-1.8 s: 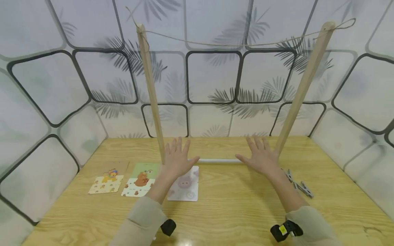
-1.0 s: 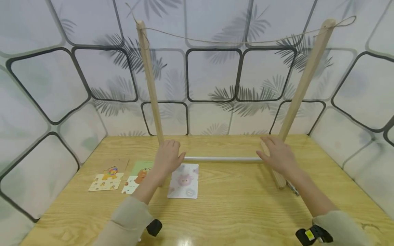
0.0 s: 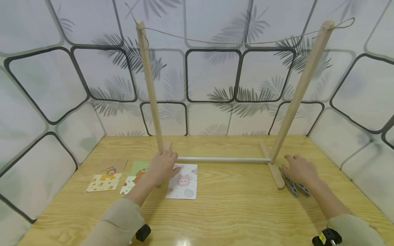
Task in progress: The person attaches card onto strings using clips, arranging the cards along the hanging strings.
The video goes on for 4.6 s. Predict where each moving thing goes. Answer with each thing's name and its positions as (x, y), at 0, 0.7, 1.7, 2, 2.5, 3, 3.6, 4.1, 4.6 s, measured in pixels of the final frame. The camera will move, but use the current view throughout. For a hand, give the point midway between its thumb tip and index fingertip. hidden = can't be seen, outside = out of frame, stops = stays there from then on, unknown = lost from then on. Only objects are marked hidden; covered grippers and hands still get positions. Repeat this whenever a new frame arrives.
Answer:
gray clothespin: (285, 176) hidden hidden hidden hidden hidden hidden hidden (265, 159)
left hand: (177, 164) (182, 171) (182, 171) (181, 171) (182, 169) (180, 167) (177, 163) (175, 162) (172, 160)
right hand: (283, 162) (281, 166) (280, 166) (282, 165) (286, 167) (288, 162) (281, 162) (272, 160) (265, 156)

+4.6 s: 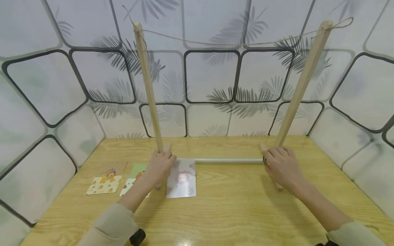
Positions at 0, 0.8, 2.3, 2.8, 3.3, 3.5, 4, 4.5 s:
pink pig card: (182, 178) (183, 174) (179, 130) (179, 122) (178, 112) (180, 111) (180, 104) (178, 98)
gray clothespin: (265, 160) (261, 160) (242, 137) (235, 123) (232, 104) (230, 101) (225, 90) (218, 71)
left hand: (172, 161) (170, 157) (165, 115) (165, 105) (162, 96) (163, 94) (163, 87) (161, 81)
right hand: (265, 157) (261, 157) (243, 135) (236, 121) (234, 102) (230, 98) (225, 87) (220, 69)

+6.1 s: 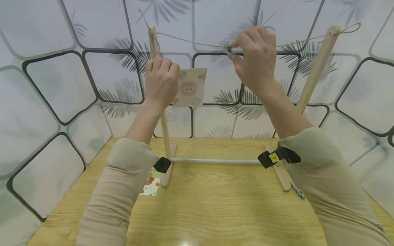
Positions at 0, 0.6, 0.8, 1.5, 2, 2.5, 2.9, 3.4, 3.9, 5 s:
pink pig card: (189, 87) (191, 86) (191, 85) (192, 84) (191, 78) (191, 74) (193, 71) (193, 66) (194, 75) (195, 81)
gray clothespin: (229, 50) (231, 49) (227, 50) (211, 54) (203, 54) (199, 54) (198, 54) (197, 51) (199, 45) (197, 46)
left hand: (173, 70) (175, 68) (175, 66) (176, 65) (175, 59) (175, 56) (179, 53) (180, 52) (183, 50) (186, 62)
right hand: (232, 47) (232, 46) (226, 47) (214, 50) (206, 50) (200, 52) (199, 53) (198, 51) (201, 46) (219, 65)

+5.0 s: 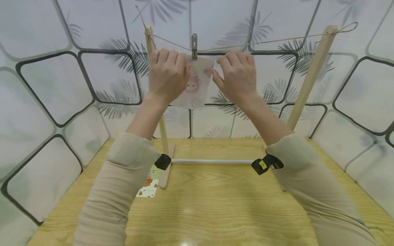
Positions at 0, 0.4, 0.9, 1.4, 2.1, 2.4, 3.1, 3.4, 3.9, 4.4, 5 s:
left hand: (183, 63) (175, 74) (164, 91) (152, 103) (141, 121) (135, 129) (141, 149) (143, 154) (145, 159) (145, 160) (149, 162)
right hand: (216, 65) (228, 73) (239, 91) (253, 109) (279, 137) (287, 147) (290, 163) (291, 169) (288, 176) (291, 184) (292, 185)

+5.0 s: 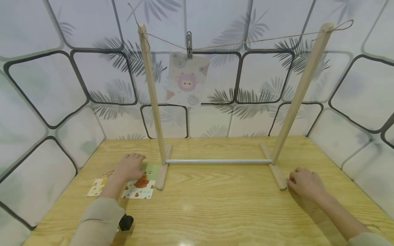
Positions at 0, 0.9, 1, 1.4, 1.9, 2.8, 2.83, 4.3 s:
green bear card: (142, 182) (142, 182) (142, 182) (143, 180) (141, 178) (140, 174) (140, 173) (144, 152)
left hand: (145, 163) (147, 166) (147, 166) (144, 166) (142, 162) (135, 155) (134, 154) (136, 144)
right hand: (289, 183) (286, 179) (286, 179) (286, 177) (285, 174) (285, 164) (285, 164) (280, 158)

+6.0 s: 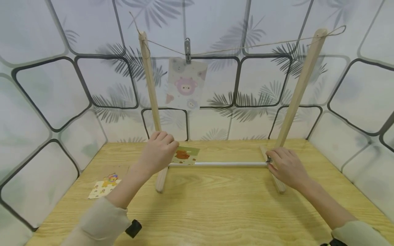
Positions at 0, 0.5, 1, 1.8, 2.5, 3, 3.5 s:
green bear card: (183, 156) (194, 149) (206, 143) (220, 132) (231, 126) (232, 116) (234, 105)
gray clothespin: (269, 161) (268, 159) (266, 157) (263, 147) (261, 139) (260, 129) (261, 116)
left hand: (175, 145) (184, 140) (193, 138) (208, 123) (219, 120) (220, 108) (223, 98)
right hand: (268, 158) (266, 157) (265, 154) (261, 146) (261, 139) (260, 128) (261, 115)

